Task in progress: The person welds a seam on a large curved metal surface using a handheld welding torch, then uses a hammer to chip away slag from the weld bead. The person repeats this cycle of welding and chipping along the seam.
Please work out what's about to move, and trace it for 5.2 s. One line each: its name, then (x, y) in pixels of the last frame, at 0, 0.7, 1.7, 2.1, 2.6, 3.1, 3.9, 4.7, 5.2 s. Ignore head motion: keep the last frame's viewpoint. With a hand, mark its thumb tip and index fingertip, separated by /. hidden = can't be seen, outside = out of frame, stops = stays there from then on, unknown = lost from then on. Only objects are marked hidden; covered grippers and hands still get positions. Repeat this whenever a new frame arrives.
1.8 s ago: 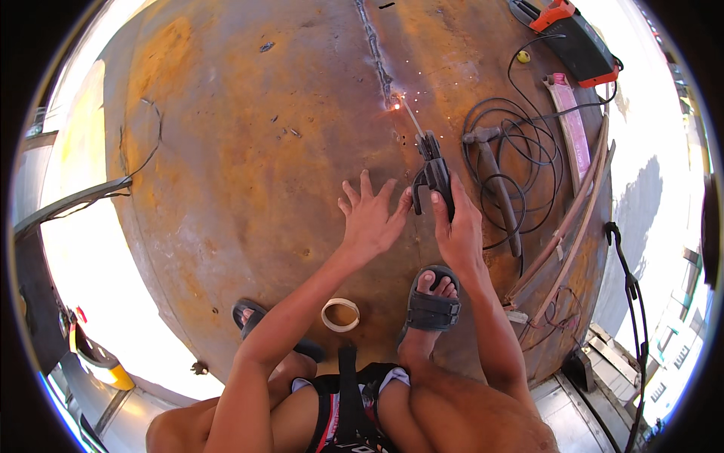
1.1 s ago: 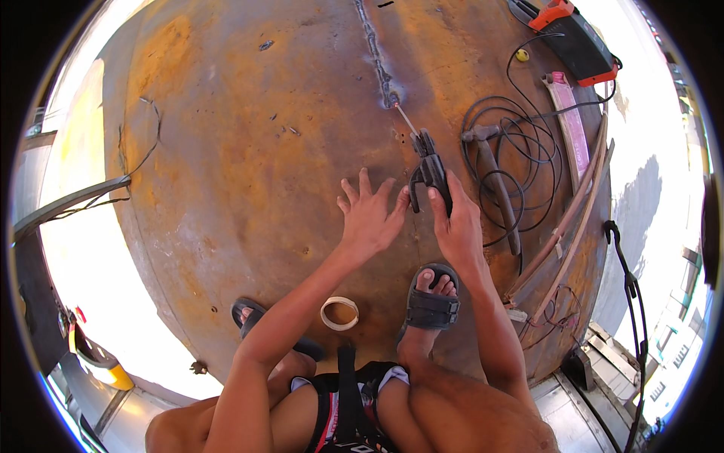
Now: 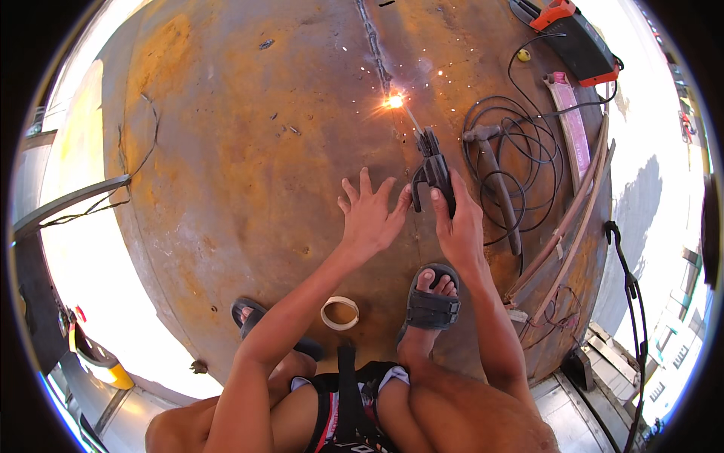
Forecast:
black welding electrode holder with rod: (434, 169) (416, 183) (414, 176) stops
left hand: (410, 193)/(389, 179) (394, 208)/(382, 186) unknown
right hand: (434, 191)/(445, 170) (418, 205)/(431, 179) (416, 198)/(428, 172) stops

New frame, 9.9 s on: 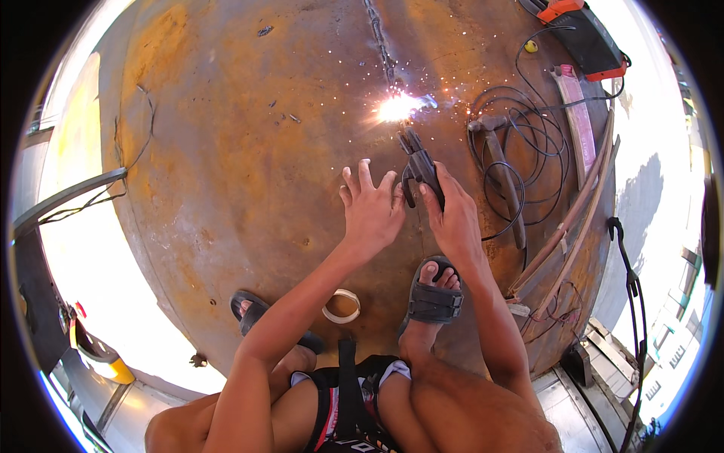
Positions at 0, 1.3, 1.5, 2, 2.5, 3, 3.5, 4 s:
black welding electrode holder with rod: (421, 165) (421, 163) (422, 163) (421, 162) (421, 163) (422, 164) (434, 161) (452, 174)
left hand: (399, 190)/(389, 173) (399, 187)/(389, 170) (399, 189)/(389, 169) (400, 187)/(388, 170) (400, 188)/(388, 170) (400, 189)/(388, 170) (406, 185)/(392, 170) (421, 195)/(414, 186)
right hand: (425, 185)/(436, 162) (425, 182)/(437, 159) (425, 182)/(437, 159) (424, 183)/(436, 159) (425, 184)/(436, 160) (426, 184)/(437, 160) (433, 184)/(445, 160) (449, 197)/(462, 177)

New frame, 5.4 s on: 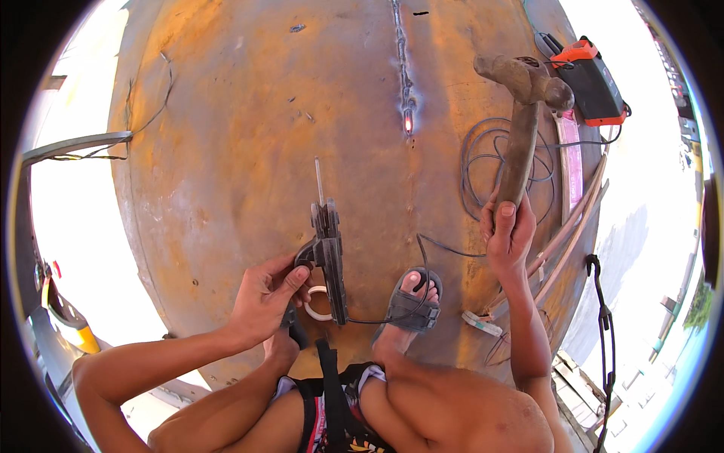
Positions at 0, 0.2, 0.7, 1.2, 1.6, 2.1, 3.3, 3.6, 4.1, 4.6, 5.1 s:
black welding electrode holder with rod: (329, 256) (328, 250) (355, 225) (334, 246) (321, 251) (334, 255) (327, 253) (333, 249) (347, 252) (373, 260) (395, 267)
ball-peen hammer: (521, 138) (451, 157) (526, 94) (441, 185) (482, 169) (438, 173) (454, 220) stops
pink welding rod box: (570, 159) (570, 159) (570, 159) (570, 159) (570, 159) (570, 159) (568, 159) (548, 189) (564, 260) (418, 178) (248, 188)
left hand: (307, 267)/(314, 270) (300, 262)/(309, 266) (329, 229)/(338, 236) (313, 249)/(322, 249) (301, 256)/(308, 260) (313, 261)/(319, 259) (309, 253)/(313, 256) (317, 251)/(321, 255) (328, 254)/(334, 255) (359, 270)/(362, 271) (378, 273)/(380, 271)
right hand: (495, 199)/(488, 207) (456, 190)/(463, 200) (543, 145)/(536, 164) (435, 214)/(438, 228) (441, 200)/(448, 203) (438, 195)/(448, 206) (555, 182)/(582, 173) (535, 192)/(557, 206) (552, 260)/(564, 276) (363, 256)/(447, 220) (244, 219)/(268, 185)

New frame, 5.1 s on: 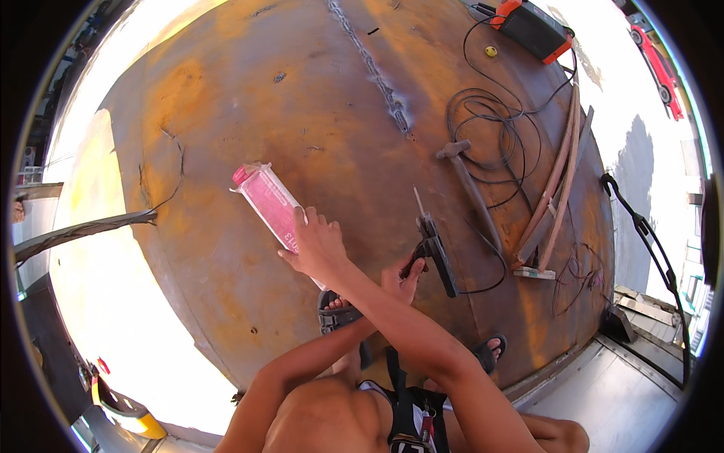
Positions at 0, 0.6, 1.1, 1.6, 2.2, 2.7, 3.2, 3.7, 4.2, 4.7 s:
black welding electrode holder with rod: (436, 249) (429, 177) (425, 172) stops
left hand: (423, 259)/(424, 259) (417, 189)/(415, 188) (415, 212)/(404, 178) stops
right hand: (287, 249)/(300, 211) (436, 193)/(435, 187) (432, 187)/(435, 176) stops

